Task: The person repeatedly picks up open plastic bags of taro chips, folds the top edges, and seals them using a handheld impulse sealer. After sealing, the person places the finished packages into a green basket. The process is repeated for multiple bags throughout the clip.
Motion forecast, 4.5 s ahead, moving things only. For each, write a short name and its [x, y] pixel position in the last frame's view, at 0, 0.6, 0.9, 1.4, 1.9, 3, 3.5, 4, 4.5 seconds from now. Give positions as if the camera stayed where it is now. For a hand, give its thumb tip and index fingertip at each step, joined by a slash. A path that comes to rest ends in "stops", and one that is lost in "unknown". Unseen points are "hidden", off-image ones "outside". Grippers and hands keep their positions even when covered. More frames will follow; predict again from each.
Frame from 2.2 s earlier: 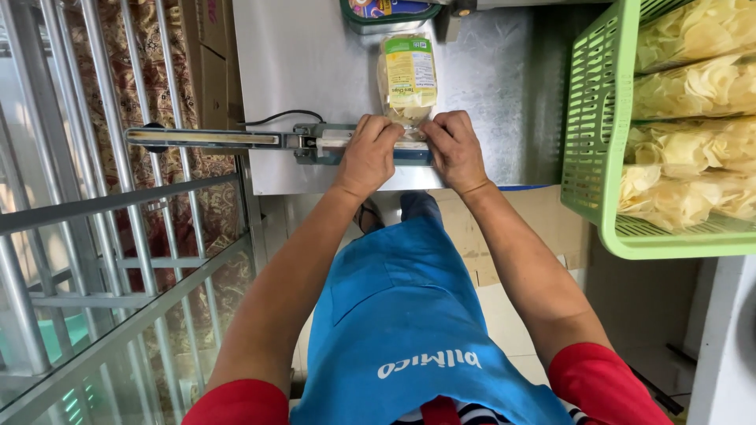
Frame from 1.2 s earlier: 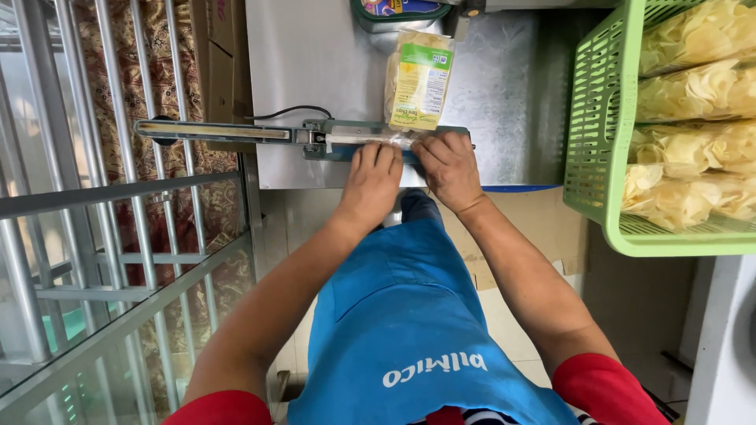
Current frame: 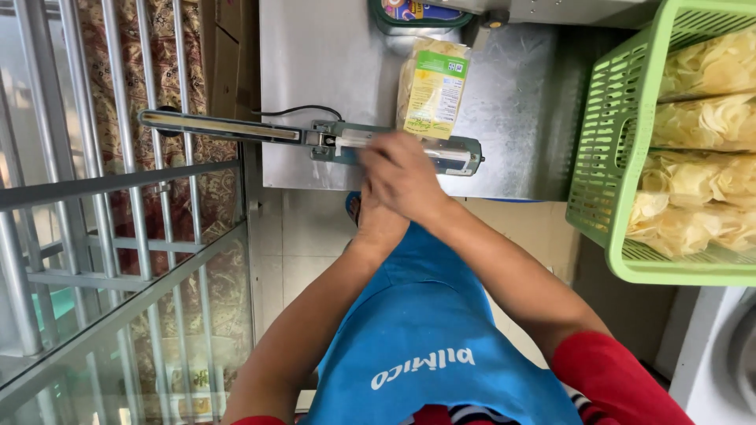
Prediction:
blue-grey impulse sealer with hinged lever: [343, 142] [357, 144] [393, 154] [391, 146] [390, 145] [391, 146] [391, 145] [394, 147] [345, 154]
left hand: [403, 187]/[407, 174] [399, 180]/[417, 157] [405, 189]/[428, 161] [407, 191]/[426, 164] [408, 190]/[424, 162] [408, 189]/[425, 161] [409, 189]/[425, 161] [408, 191]/[425, 161] [405, 186]/[420, 165]
right hand: [364, 165]/[358, 151] [282, 159]/[273, 118] [515, 139]/[458, 126] [449, 124]/[467, 140] [454, 119]/[466, 139] [459, 119]/[469, 141] [463, 117]/[469, 142] [476, 115]/[467, 132] [245, 164]/[226, 113]

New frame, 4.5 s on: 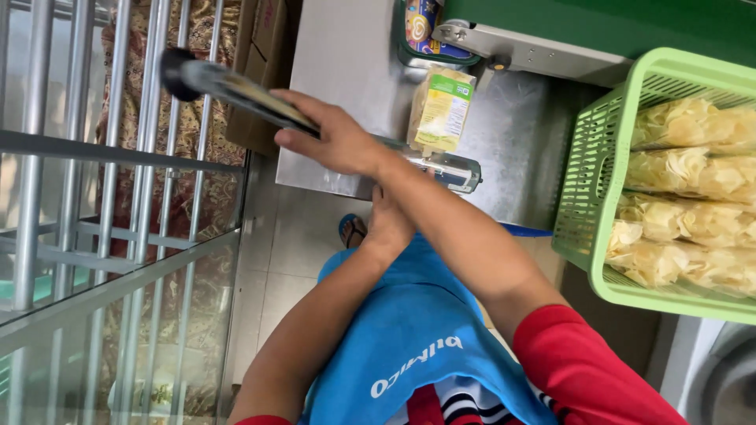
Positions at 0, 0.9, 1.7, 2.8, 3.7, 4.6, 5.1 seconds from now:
taro chips bag with yellow-green label: [441, 110] [443, 109] [446, 109] [435, 100] [454, 52] [492, 18] outside
blue-grey impulse sealer with hinged lever: [366, 148] [346, 151] stops
left hand: [411, 193]/[427, 175] [411, 150]/[410, 129] [459, 122]/[419, 87] [450, 105]/[408, 85] [474, 84]/[401, 27] [486, 16]/[454, 20] outside
right hand: [282, 137]/[272, 92] [437, 179]/[440, 168] [449, 175]/[443, 165] [447, 155]/[442, 151] [486, 132]/[497, 119] [525, 92]/[538, 71] [536, 80]/[550, 58]

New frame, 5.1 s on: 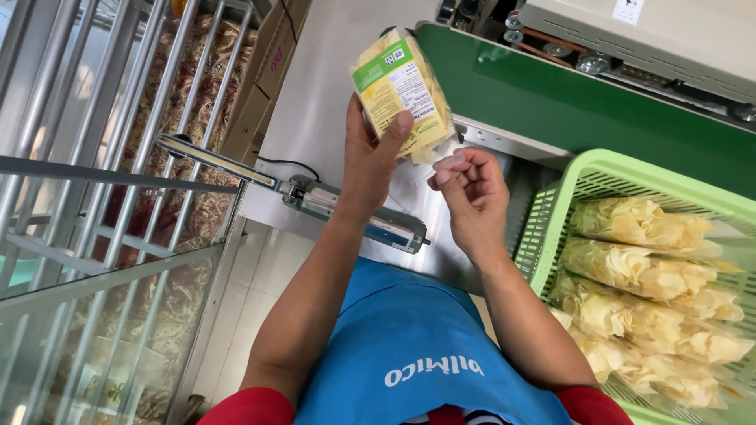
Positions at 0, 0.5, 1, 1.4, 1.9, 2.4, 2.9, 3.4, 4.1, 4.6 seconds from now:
taro chips bag with yellow-green label: [402, 97] [404, 96] [403, 101] [375, 102] [313, 107] [305, 114] [377, 177] [396, 180] [392, 180] [372, 161]
left hand: [412, 108]/[368, 81] [421, 129]/[364, 73] [424, 139]/[356, 81] [401, 144]/[316, 90] [331, 156]/[246, 89] [310, 150]/[270, 99] [350, 169]/[319, 137] [395, 178]/[397, 173] [390, 166]/[384, 165] [366, 170]/[359, 172]
right hand: [439, 172]/[454, 154] [441, 169]/[452, 153] [441, 179]/[465, 176] [418, 176]/[423, 169] [360, 185]/[362, 191] [353, 189]/[362, 186] [393, 163]/[395, 168] [410, 180]/[409, 180] [409, 170]/[404, 170] [383, 180]/[380, 182]

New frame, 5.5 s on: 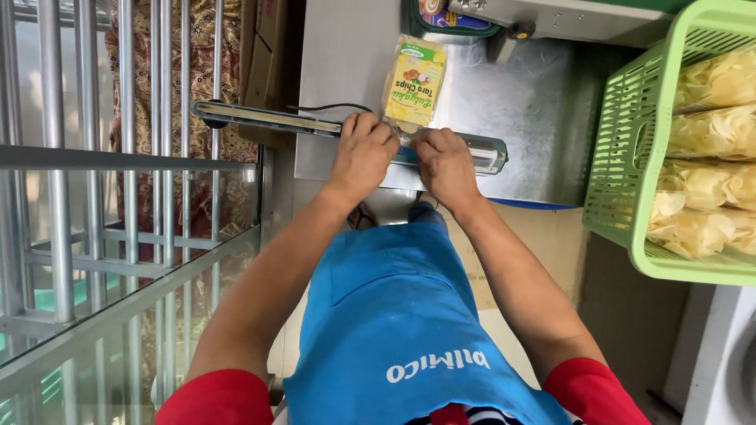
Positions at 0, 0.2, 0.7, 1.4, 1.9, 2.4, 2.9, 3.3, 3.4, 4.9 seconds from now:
blue-grey impulse sealer with hinged lever: [354, 133] [354, 133] [354, 133] [376, 137] [407, 139] [422, 140] [419, 140] [420, 140] [419, 140] [365, 146]
left hand: [395, 142]/[393, 144] [394, 152]/[397, 146] [395, 172]/[403, 144] [395, 171]/[396, 148] [390, 175]/[404, 145] [395, 184]/[410, 151] [395, 179]/[409, 149] [396, 177]/[409, 149] [396, 177]/[409, 149] [395, 182]/[400, 158]
right hand: [418, 148]/[414, 149] [419, 151]/[412, 148] [416, 152]/[411, 147] [282, 134]/[273, 100] [500, 121]/[454, 76] [477, 114]/[495, 129] [481, 110]/[492, 134] [486, 111]/[494, 134] [486, 111]/[494, 134] [276, 136]/[262, 90]

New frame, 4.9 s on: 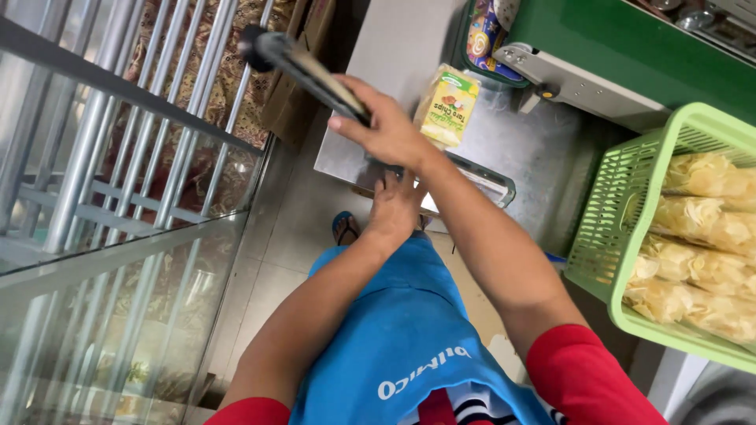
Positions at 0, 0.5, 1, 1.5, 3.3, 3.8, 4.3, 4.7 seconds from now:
taro chips bag with yellow-green label: [448, 107] [449, 104] [453, 107] [454, 108] outside hidden hidden hidden
clear open bag of taro chips: [691, 306] [691, 306] [691, 306] [691, 306] [691, 306] [691, 306] [691, 306] [736, 296]
left hand: [410, 197]/[421, 175] [422, 192]/[424, 164] [455, 112]/[422, 68] [460, 113]/[431, 86] [476, 23]/outside unknown
right hand: [333, 121]/[330, 77] [437, 139]/[432, 136] [444, 171]/[447, 162] [443, 172]/[445, 161] [489, 160]/[492, 151] [486, 186]/[483, 185] [601, 222]/[604, 212] [671, 273]/[681, 250]

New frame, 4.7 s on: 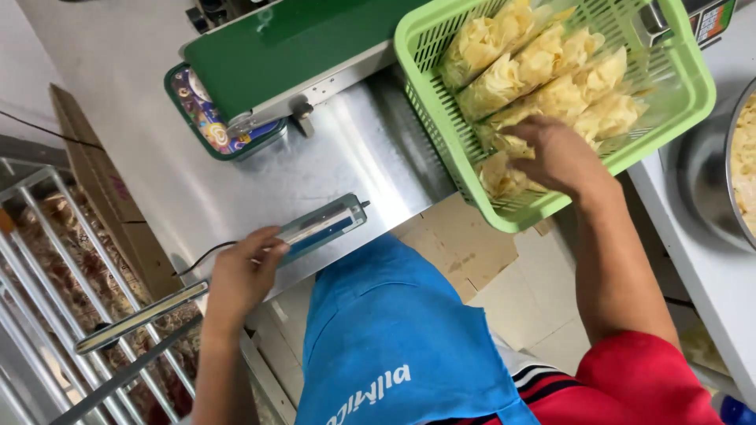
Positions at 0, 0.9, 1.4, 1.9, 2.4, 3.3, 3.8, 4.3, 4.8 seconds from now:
clear open bag of taro chips: [555, 148] [274, 16] outside outside outside [229, 1] outside outside outside
left hand: [283, 247]/[280, 230] [303, 77]/[232, 30] [284, 43]/outside [294, 60]/[190, 3] [278, 61]/[199, 31] [299, 77]/[196, 19] [301, 64]/outside [304, 60]/[195, 0] [253, 50]/[188, 19]
right hand: [508, 162]/[500, 136] outside [260, 70]/outside [260, 93]/outside [262, 95]/[275, 3] [275, 80]/outside [268, 88]/outside [265, 80]/outside [262, 71]/outside

